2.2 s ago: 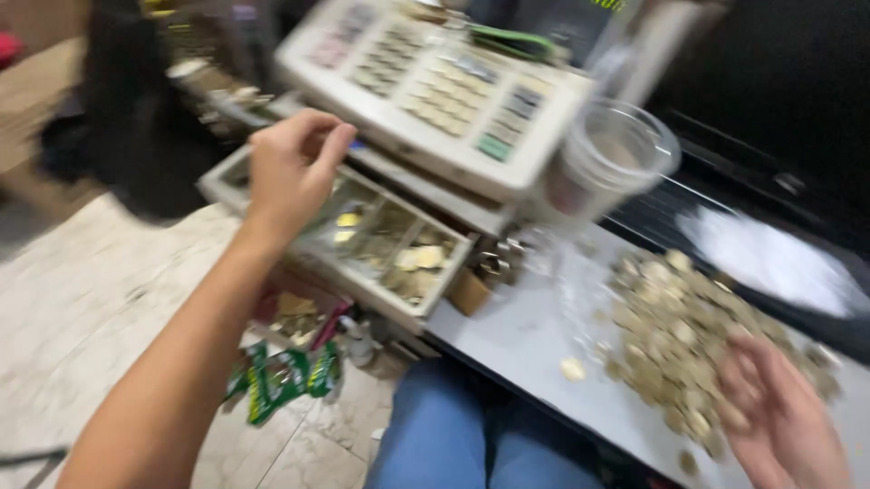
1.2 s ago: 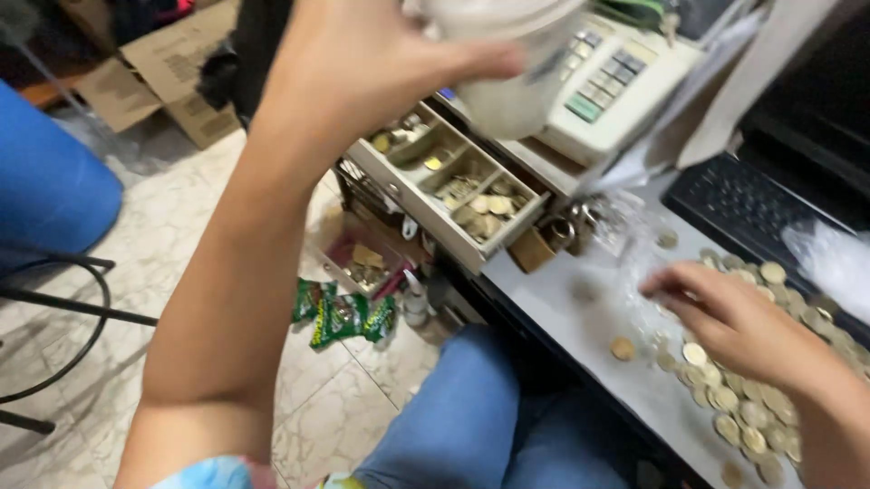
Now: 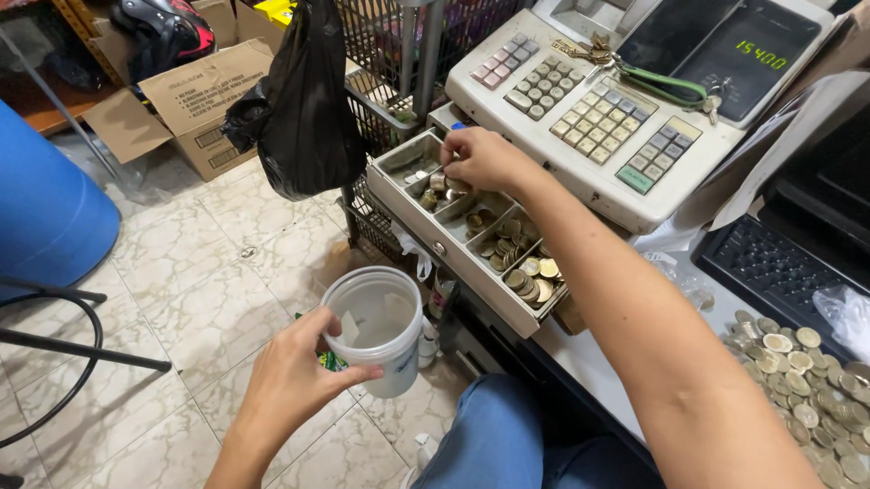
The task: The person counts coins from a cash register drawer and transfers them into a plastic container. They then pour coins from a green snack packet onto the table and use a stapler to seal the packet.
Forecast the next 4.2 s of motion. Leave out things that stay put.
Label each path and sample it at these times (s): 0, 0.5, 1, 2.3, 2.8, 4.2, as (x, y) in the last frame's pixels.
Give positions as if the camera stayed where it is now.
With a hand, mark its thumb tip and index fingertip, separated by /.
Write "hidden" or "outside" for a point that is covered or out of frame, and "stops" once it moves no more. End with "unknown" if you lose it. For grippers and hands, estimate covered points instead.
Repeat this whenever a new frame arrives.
clear plastic container: (375, 329) (392, 334) (399, 335) (421, 349) (505, 421) outside
left hand: (383, 374)/(335, 346) (397, 380)/(351, 348) (409, 391)/(360, 362) (433, 411)/(388, 381) (492, 488)/(475, 425) outside/(653, 462)
right hand: (450, 171)/(446, 172) (438, 188)/(429, 198) (478, 206)/(469, 191) (434, 184)/(433, 166) outside/(532, 456) outside

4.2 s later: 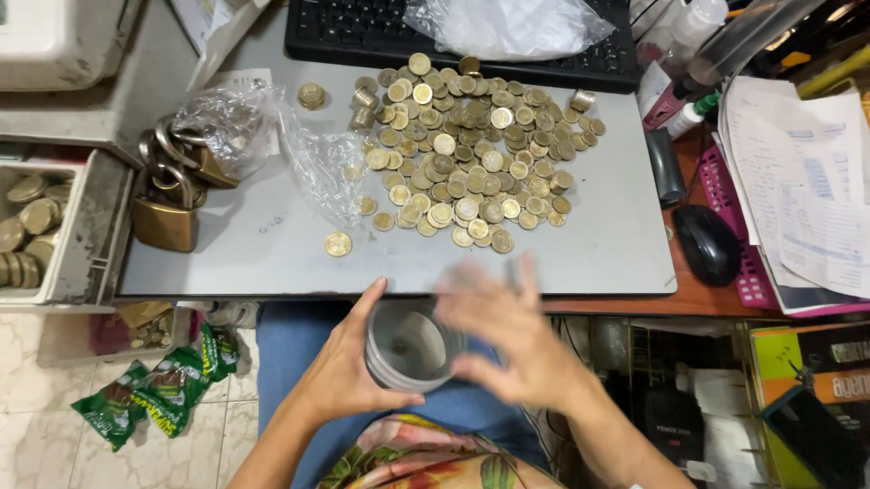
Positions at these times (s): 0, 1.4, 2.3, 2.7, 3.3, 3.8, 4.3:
clear plastic container: (413, 344) (408, 343) (409, 341) (407, 342) (409, 341) (374, 372) (354, 114)
left hand: (416, 407)/(379, 283) (410, 409)/(378, 283) (409, 402)/(380, 284) (410, 402)/(380, 284) (412, 403)/(381, 284) (265, 427)/(221, 287) (490, 165)/(501, 137)
right hand: (451, 367)/(436, 312) (423, 336)/(426, 263) (480, 296)/(501, 237) (454, 289)/(479, 202) (476, 303)/(493, 237) (493, 296)/(496, 245) (439, 259)/(453, 202)

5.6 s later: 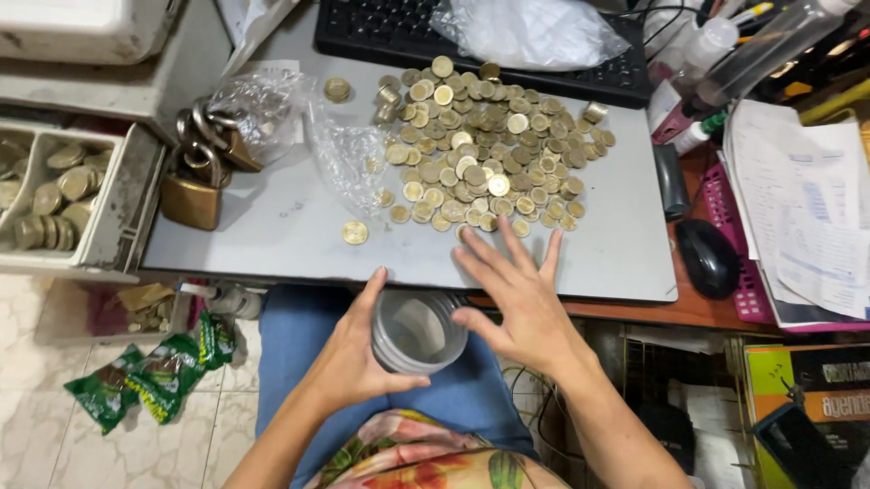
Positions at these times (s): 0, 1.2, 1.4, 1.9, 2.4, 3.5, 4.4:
clear plastic container: (419, 330) (401, 329) (379, 330) (397, 329) (405, 329) (411, 333) (420, 337)
left hand: (423, 388)/(378, 273) (410, 390)/(357, 272) (402, 383)/(325, 268) (409, 391)/(342, 270) (416, 392)/(357, 272) (417, 394)/(367, 273) (420, 396)/(379, 275)
right hand: (452, 317)/(454, 248) (436, 333)/(431, 286) (372, 325)/(353, 270) (404, 300)/(401, 233) (415, 314)/(408, 263) (414, 349)/(399, 295) (456, 336)/(435, 279)

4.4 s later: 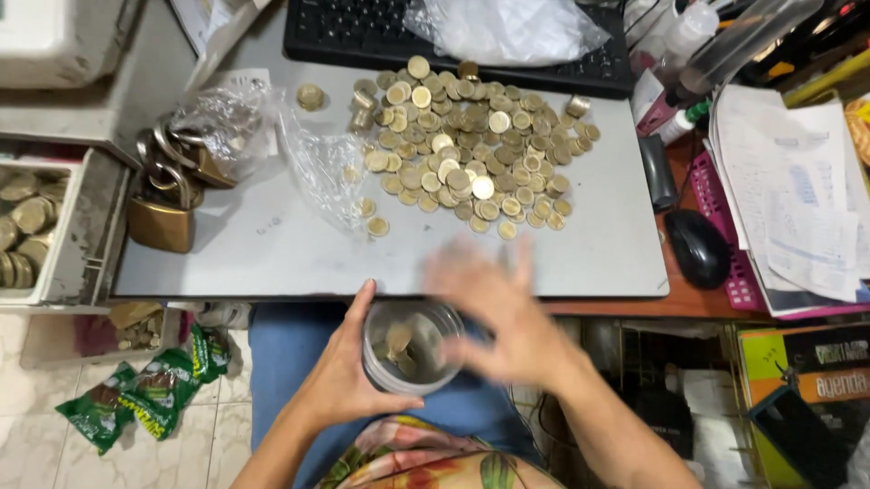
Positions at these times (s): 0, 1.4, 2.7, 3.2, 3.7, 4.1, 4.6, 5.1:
small dull brass coin: hidden (381, 254) (430, 238) stops
right hand: (445, 350)/(422, 291) (384, 310)/(373, 280) (463, 298)/(465, 247) (467, 308)/(469, 250) (468, 292)/(474, 242) (497, 288)/(495, 232) (462, 361)/(444, 325) (472, 329)/(473, 284)

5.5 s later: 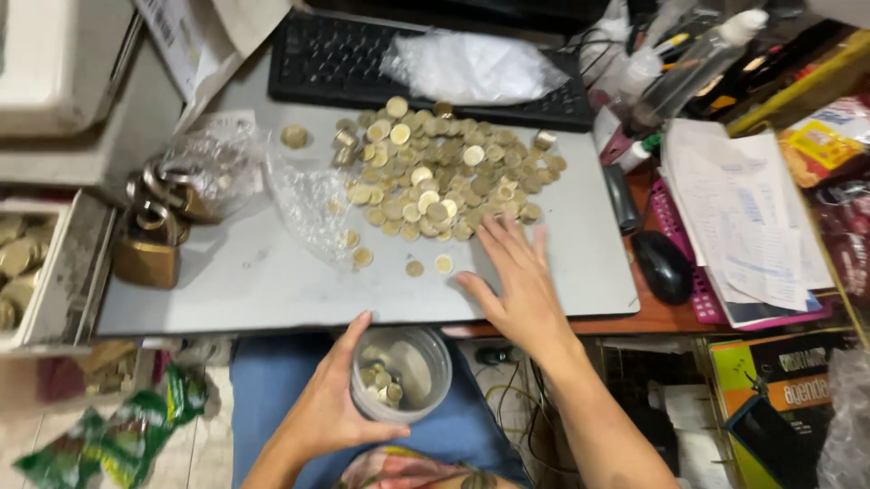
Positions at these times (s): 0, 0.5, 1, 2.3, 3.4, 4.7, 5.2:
right hand: (458, 277)/(476, 224) (431, 378)/(414, 338) (459, 310)/(471, 257) (460, 300)/(470, 253) (462, 308)/(463, 266) (435, 397)/(423, 342) (443, 338)/(443, 284)

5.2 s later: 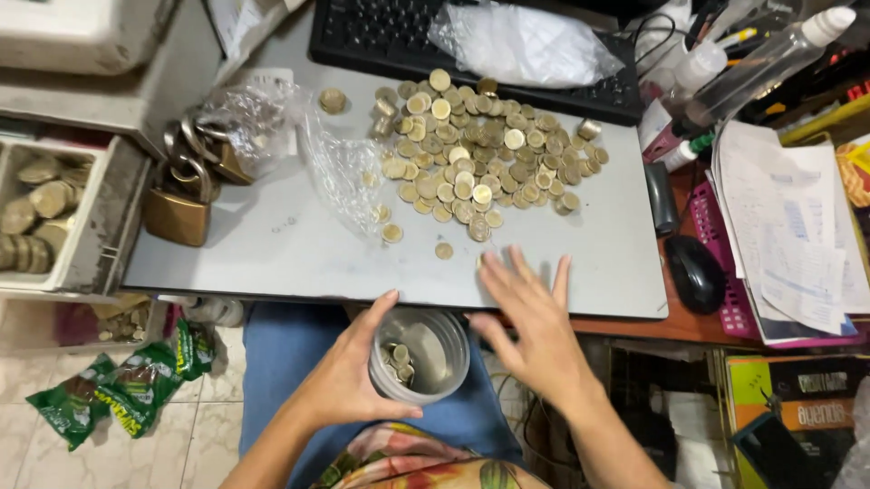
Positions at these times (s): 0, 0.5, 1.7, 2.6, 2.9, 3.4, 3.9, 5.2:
left hand: (415, 419)/(394, 295) (416, 417)/(393, 295) (422, 418)/(397, 295) (421, 409)/(376, 287) (426, 407)/(387, 291) stops
right hand: (471, 322)/(477, 266) (460, 367)/(456, 320) (426, 336)/(434, 264) (446, 303)/(444, 232) (473, 323)/(467, 245) (473, 326)/(455, 271) (464, 254)/(488, 181) (462, 281)/(476, 213)

